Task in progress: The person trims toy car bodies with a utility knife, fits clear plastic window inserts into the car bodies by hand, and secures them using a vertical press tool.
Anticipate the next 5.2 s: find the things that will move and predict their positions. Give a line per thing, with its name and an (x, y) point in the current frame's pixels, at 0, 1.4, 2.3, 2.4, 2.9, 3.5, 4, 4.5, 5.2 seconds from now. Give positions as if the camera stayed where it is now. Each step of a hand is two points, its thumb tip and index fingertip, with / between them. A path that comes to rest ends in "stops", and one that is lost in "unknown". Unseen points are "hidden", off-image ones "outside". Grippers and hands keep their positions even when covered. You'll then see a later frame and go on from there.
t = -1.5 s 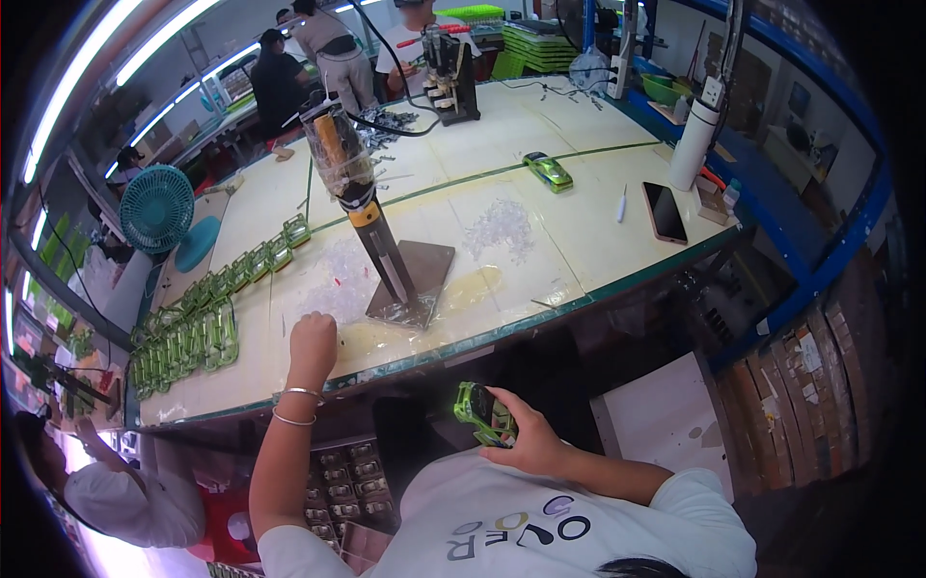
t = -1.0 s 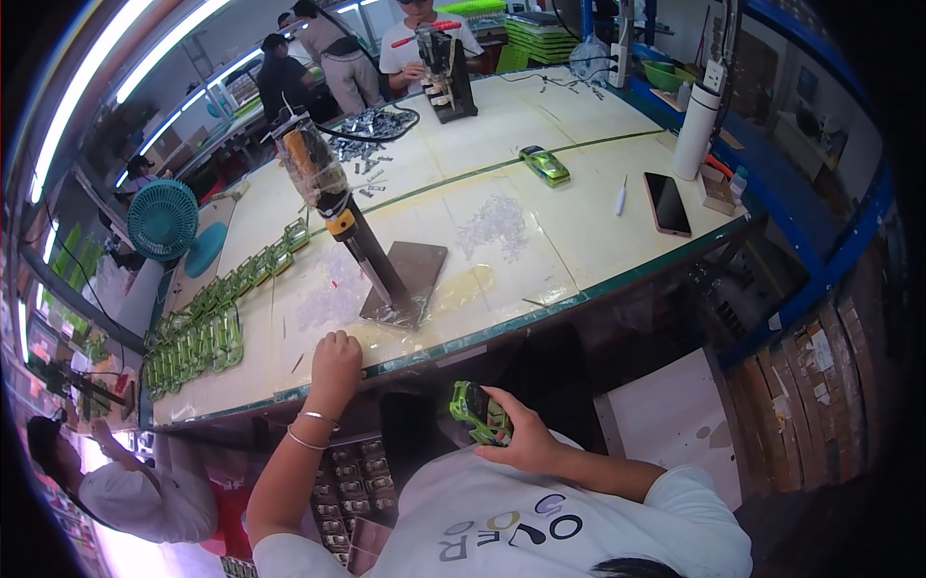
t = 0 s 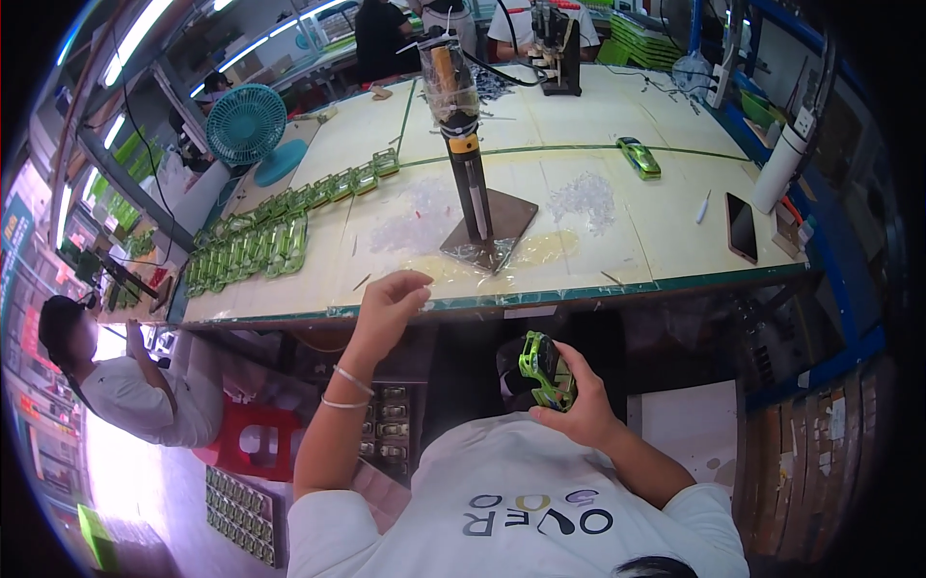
green toy car body: (547, 371) (515, 342) (506, 362) (507, 363) (525, 342) (523, 354) (521, 358) (515, 359) (514, 336)
small clear plastic insert: hidden hidden hidden hidden (567, 288) (549, 326) (546, 336) (536, 336) hidden
left hand: (427, 296)/(429, 287) (494, 363)/(495, 329) (471, 342)/(490, 346) (472, 343)/(491, 347) (496, 325)/(519, 327) (512, 326)/(528, 338) (515, 329)/(527, 341) (508, 328)/(522, 342) (512, 367)/(489, 306)
right hand: (534, 412)/(555, 344) (523, 377)/(526, 316) (600, 243)/(599, 239) (600, 242)/(599, 239) (576, 275)/(570, 282) (558, 317)/(555, 329) (553, 333)/(553, 340) (544, 339)/(538, 337) (505, 379)/(498, 336)

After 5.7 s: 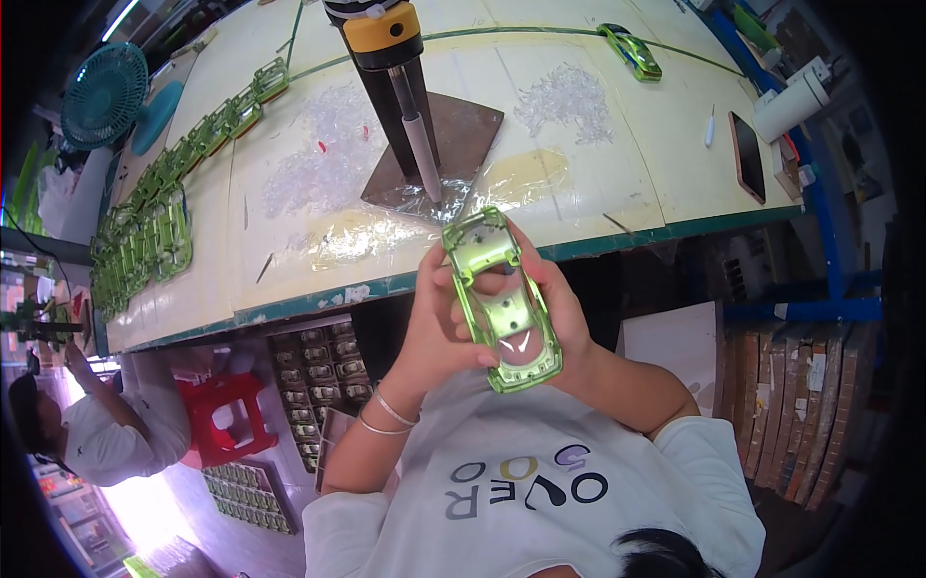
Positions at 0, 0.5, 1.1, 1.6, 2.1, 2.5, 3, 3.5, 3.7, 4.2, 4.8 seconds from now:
green toy car body: (502, 301) (494, 277) (504, 279) (490, 270) (497, 255) (499, 252) (502, 262) (649, 83) (615, 60) (648, 22) (648, 22)
green toy car body: (178, 228) (178, 228) (178, 228) (178, 228) (178, 228) (178, 228) (178, 228) (178, 228) (178, 228) (197, 203) (322, 482)
left hand: (501, 360)/(453, 240) (497, 330)/(436, 199) (502, 309)/(450, 206) (501, 302)/(434, 209) (513, 360)/(411, 227) (516, 379)/(408, 229) (501, 366)/(416, 241) (280, 275)/(266, 264) (256, 288)/(242, 279) (224, 254)/(219, 239) (342, 375)/(357, 381)
right hand: (523, 254)/(483, 220) (518, 219)/(471, 193) (563, 207)/(486, 198) (518, 209)/(470, 194) (523, 184)/(474, 208) (519, 183)/(456, 211) (515, 209)/(468, 245) (648, 100)/(657, 74) (620, 80)/(621, 51) (639, 84)/(642, 61) (413, 403)/(385, 346)

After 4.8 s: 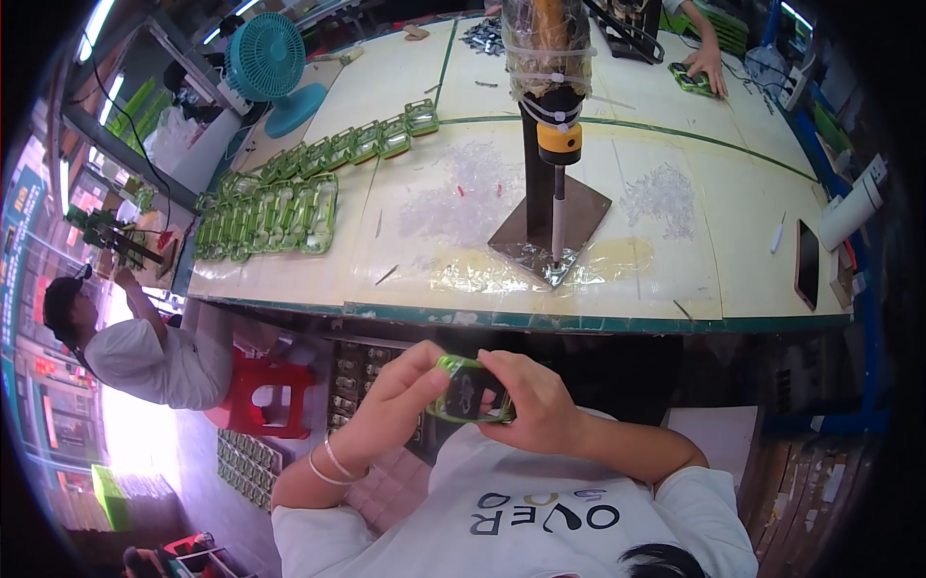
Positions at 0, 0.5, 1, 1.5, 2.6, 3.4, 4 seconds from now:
green toy car body: (470, 392) (542, 383) (565, 370) (570, 356) (594, 355) (540, 392) (521, 408)
small clear plastic insert: hidden hidden (467, 318) (524, 360) hidden hidden hidden
left hand: (441, 370)/(449, 381) (410, 255)/(406, 251) (449, 322)/(452, 313) (521, 374)/(523, 344) (536, 389)/(539, 351) (532, 359)/(550, 353) (533, 357)/(552, 349)
right hand: (482, 417)/(483, 358) (531, 425)/(553, 355) (547, 416)/(570, 340) (556, 400)/(581, 327) (555, 405)/(576, 341) (674, 234)/(673, 233) (682, 211)/(676, 198)

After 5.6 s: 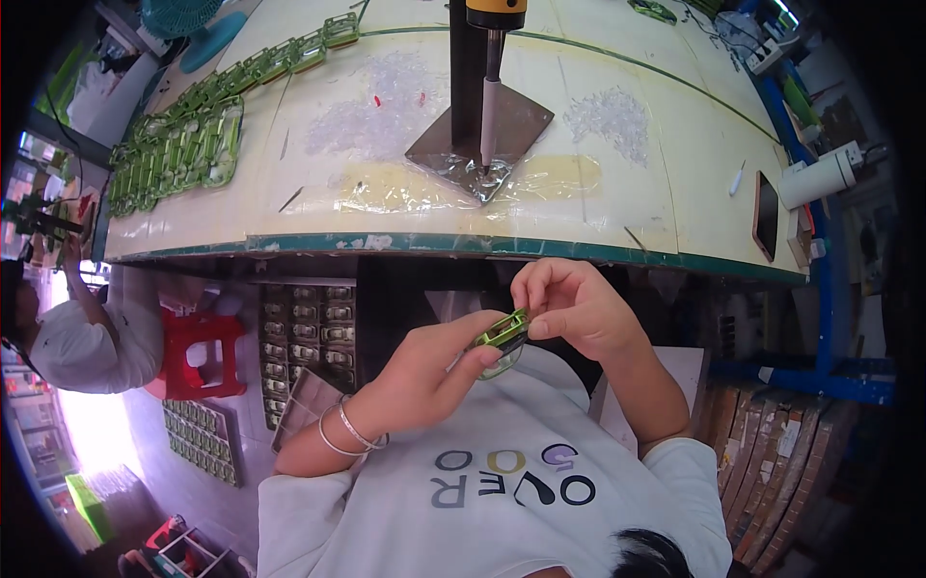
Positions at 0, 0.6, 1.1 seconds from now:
green toy car body: (501, 342) (493, 305) (502, 320)
left hand: (495, 353)/(506, 322) (487, 332)/(478, 273) (474, 365)/(479, 242)
right hand: (536, 334)/(541, 307) (470, 347)/(485, 303) (526, 300)/(505, 246)

